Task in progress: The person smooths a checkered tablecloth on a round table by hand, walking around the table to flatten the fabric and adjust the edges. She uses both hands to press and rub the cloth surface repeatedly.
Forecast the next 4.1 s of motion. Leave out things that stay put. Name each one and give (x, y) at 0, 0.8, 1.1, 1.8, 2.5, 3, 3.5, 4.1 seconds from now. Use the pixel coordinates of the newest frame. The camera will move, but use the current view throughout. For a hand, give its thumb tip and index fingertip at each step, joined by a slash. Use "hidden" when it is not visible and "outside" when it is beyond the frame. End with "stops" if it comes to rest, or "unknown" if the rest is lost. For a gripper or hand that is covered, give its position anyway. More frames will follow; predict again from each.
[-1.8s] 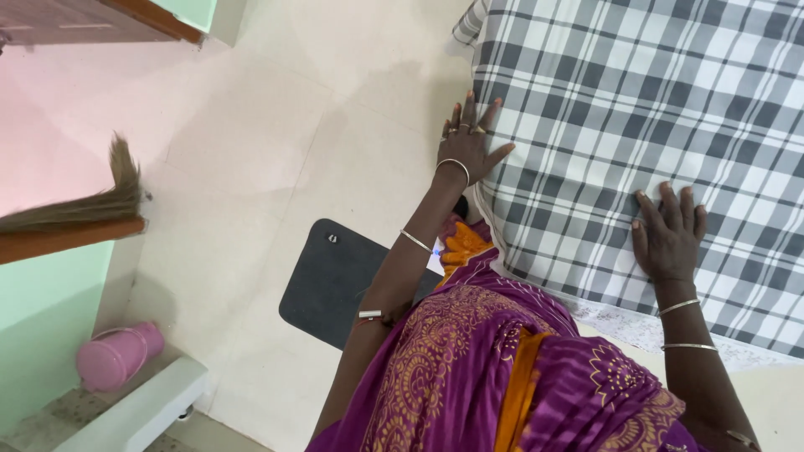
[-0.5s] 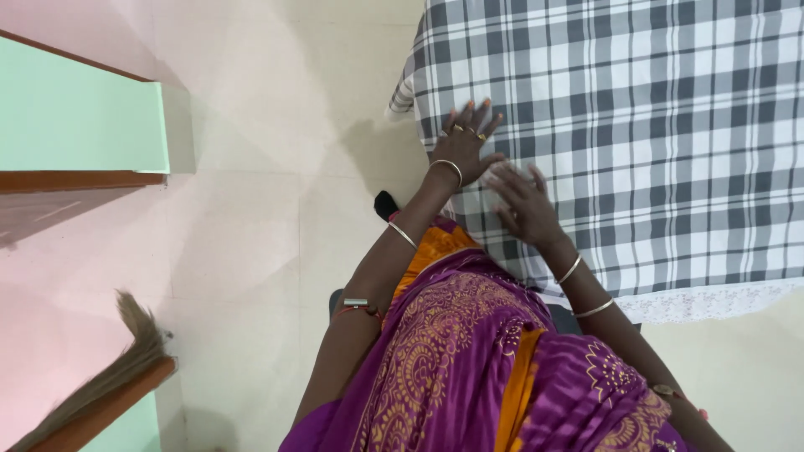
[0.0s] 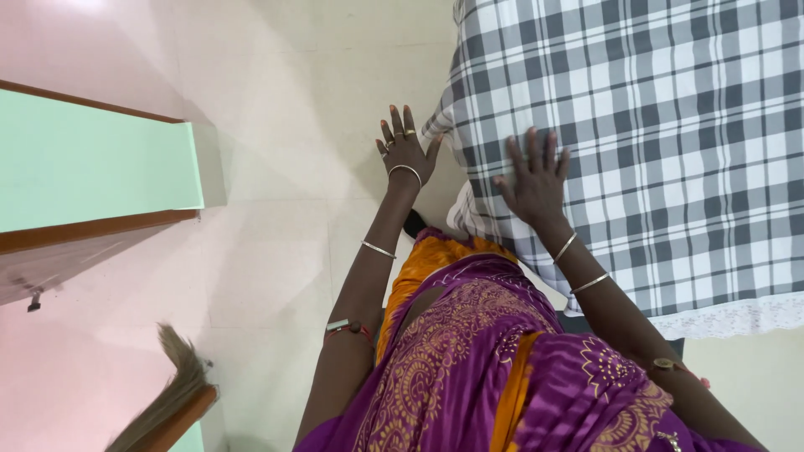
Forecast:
grey and white checkered tablecloth: (641, 138) (641, 138) (641, 138) (641, 138) (640, 110) (646, 89) (630, 70) (622, 39)
left hand: (441, 139)/(404, 106) (511, 155)/(517, 115) (508, 133)/(520, 94) (497, 9)/outside outside outside outside outside
right hand: (498, 175)/(515, 138) (508, 164)/(515, 134) (509, 167)/(516, 139) (507, 158)/(515, 132) (508, 151)/(521, 126) (513, 120)/(539, 109) (517, 103)/(543, 105) (520, 102)/(547, 104)

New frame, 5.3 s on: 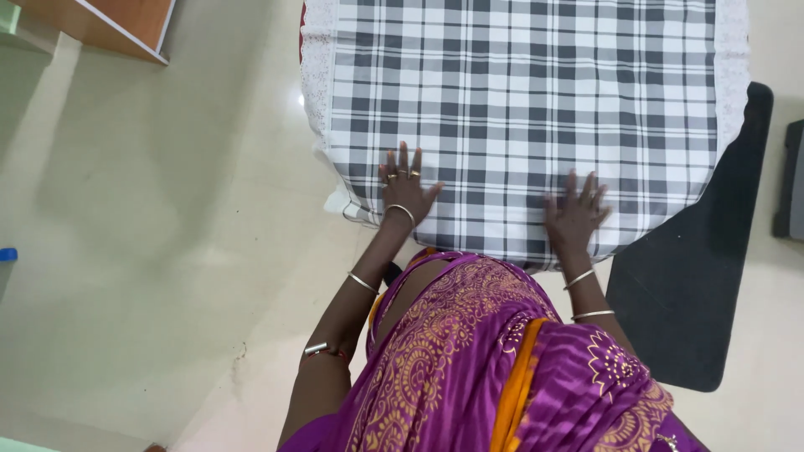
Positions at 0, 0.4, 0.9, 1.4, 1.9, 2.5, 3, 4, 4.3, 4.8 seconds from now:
grey and white checkered tablecloth: (525, 100) (532, 91) (541, 87) (543, 84) (541, 76) (544, 80) (541, 79) (532, 89) (525, 91) (522, 89)
left hand: (443, 185)/(420, 149) (464, 197)/(461, 163) (448, 163)/(425, 131) (465, 168)/(455, 135) (465, 144)/(440, 113) (504, 153)/(499, 121) (503, 152)/(499, 120) (409, 143)/(397, 116) (398, 144)/(380, 117) (466, 202)/(458, 167)
right hand: (542, 199)/(567, 172) (514, 202)/(518, 174) (551, 176)/(567, 148) (551, 160)/(557, 132) (587, 145)/(607, 117) (598, 125)/(608, 100) (663, 149)/(689, 136) (604, 194)/(629, 179) (524, 199)/(544, 173) (510, 208)/(521, 182)

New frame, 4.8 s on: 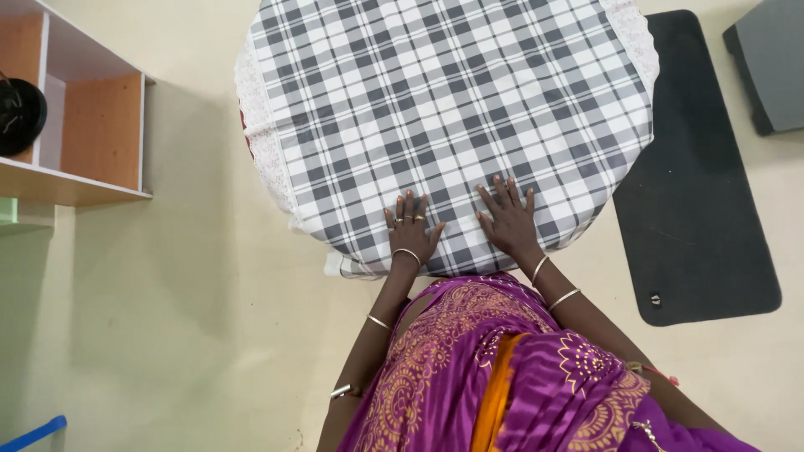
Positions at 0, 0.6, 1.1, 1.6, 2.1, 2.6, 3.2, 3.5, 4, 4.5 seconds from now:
grey and white checkered tablecloth: (446, 110) (447, 119) (443, 116) (451, 100) (453, 102) (433, 94) (398, 102) (385, 107) (379, 105) (369, 96)
left hand: (440, 223)/(421, 195) (354, 217)/(330, 197) (354, 217)/(330, 197) (355, 218)/(330, 199) (353, 219)/(329, 200) (315, 232)/(286, 219) (274, 252)/(251, 245) (285, 201)/(263, 181) (317, 182)/(307, 155) (314, 183)/(308, 155)
right hand: (480, 214)/(480, 188) (482, 213)/(482, 188) (483, 211)/(482, 188) (482, 210)/(484, 187) (462, 176)/(472, 151) (363, 211)/(364, 180) (327, 177)/(326, 147) (299, 194)/(296, 165) (305, 185)/(301, 156) (302, 183)/(299, 156)

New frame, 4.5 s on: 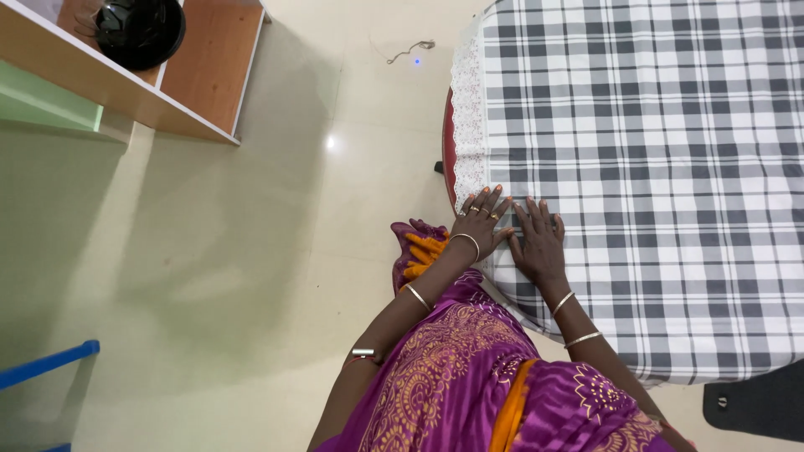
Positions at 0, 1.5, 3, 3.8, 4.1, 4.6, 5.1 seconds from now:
grey and white checkered tablecloth: (641, 173) (655, 145) (628, 113) (614, 96) (610, 85) (601, 84) (612, 33)
left hand: (512, 231)/(509, 197) (481, 173)/(486, 136) (452, 95)/(452, 60) (510, 91)/(533, 70) (504, 83)/(526, 63) (502, 69)/(519, 46) (520, 57)/(545, 33)
right hand: (510, 234)/(517, 204) (534, 210)/(560, 194) (485, 95)/(513, 75) (469, 95)/(473, 79) (489, 82)/(503, 65) (490, 79)/(507, 67) (487, 82)/(506, 72)

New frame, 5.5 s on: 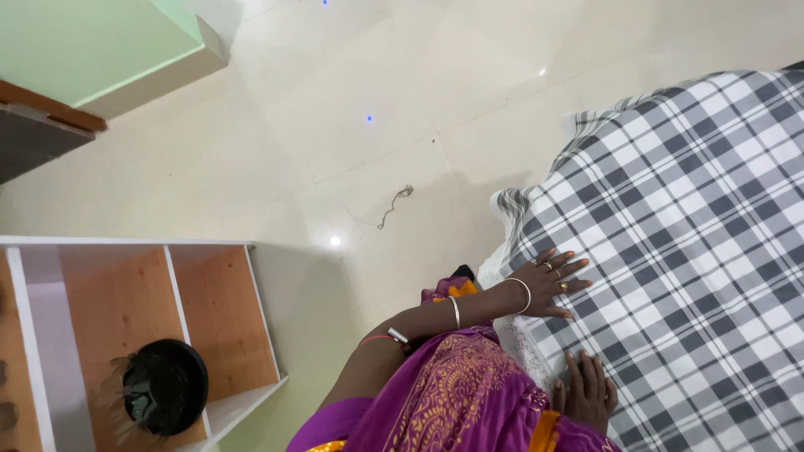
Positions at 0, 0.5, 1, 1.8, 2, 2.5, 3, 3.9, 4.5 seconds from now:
grey and white checkered tablecloth: (678, 270) (688, 262) (718, 294) (707, 269) (697, 263) (692, 254) (701, 245) (721, 254) (703, 263)
left hand: (571, 318)/(592, 284) (568, 252)/(584, 214) (553, 243)/(572, 209) (596, 209)/(629, 189) (594, 210)/(629, 191) (595, 208)/(630, 189) (632, 178)/(670, 158) (684, 141)/(726, 117) (654, 183)/(687, 197)
right hand: (558, 382)/(571, 358) (561, 370)/(588, 348) (584, 273)/(624, 270) (578, 221)/(605, 217) (581, 216)/(609, 215) (584, 217)/(610, 214) (588, 216)/(610, 214) (581, 219)/(602, 219) (647, 184)/(675, 203)

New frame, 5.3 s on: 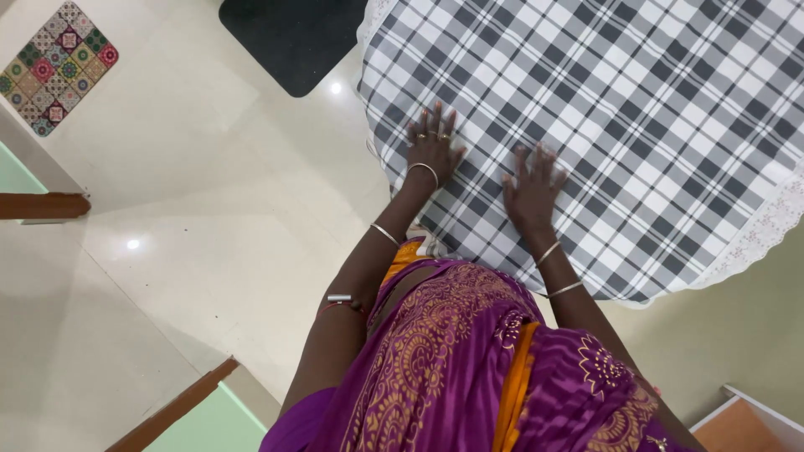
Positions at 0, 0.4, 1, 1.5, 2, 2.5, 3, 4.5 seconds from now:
grey and white checkered tablecloth: (584, 119) (575, 119) (576, 112) (572, 125) (576, 120) (572, 132) (568, 139) (605, 135)
left hand: (461, 148)/(449, 111) (431, 138)/(420, 101) (453, 115)/(444, 73) (450, 111)/(447, 78) (429, 105)/(411, 77) (514, 215)/(508, 180) (515, 213)/(514, 181) (604, 254)/(604, 221)
right hand: (510, 178)/(527, 151) (534, 166)/(551, 142) (516, 138)/(538, 112) (575, 145)/(591, 120) (698, 228)/(728, 221) (564, 250)/(575, 223) (640, 266)/(663, 251) (637, 259)/(645, 231)

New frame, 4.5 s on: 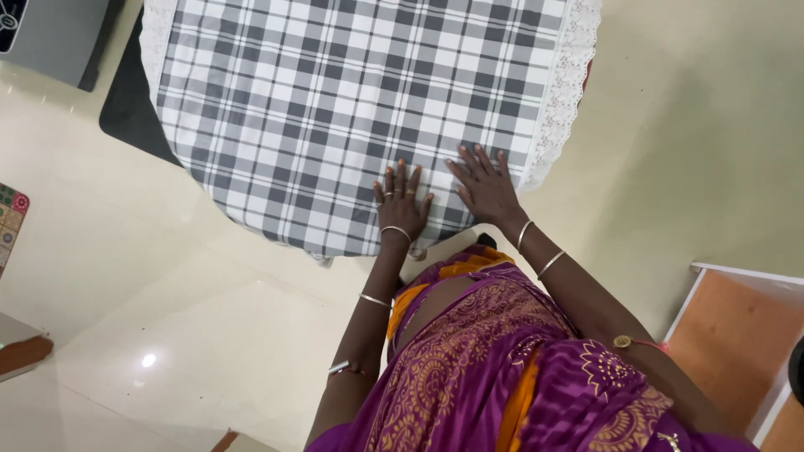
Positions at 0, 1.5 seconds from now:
grey and white checkered tablecloth: (364, 94) (390, 83)
left hand: (430, 195)/(416, 166) (492, 146)/(462, 126)
right hand: (456, 186)/(449, 158) (523, 73)/(509, 44)

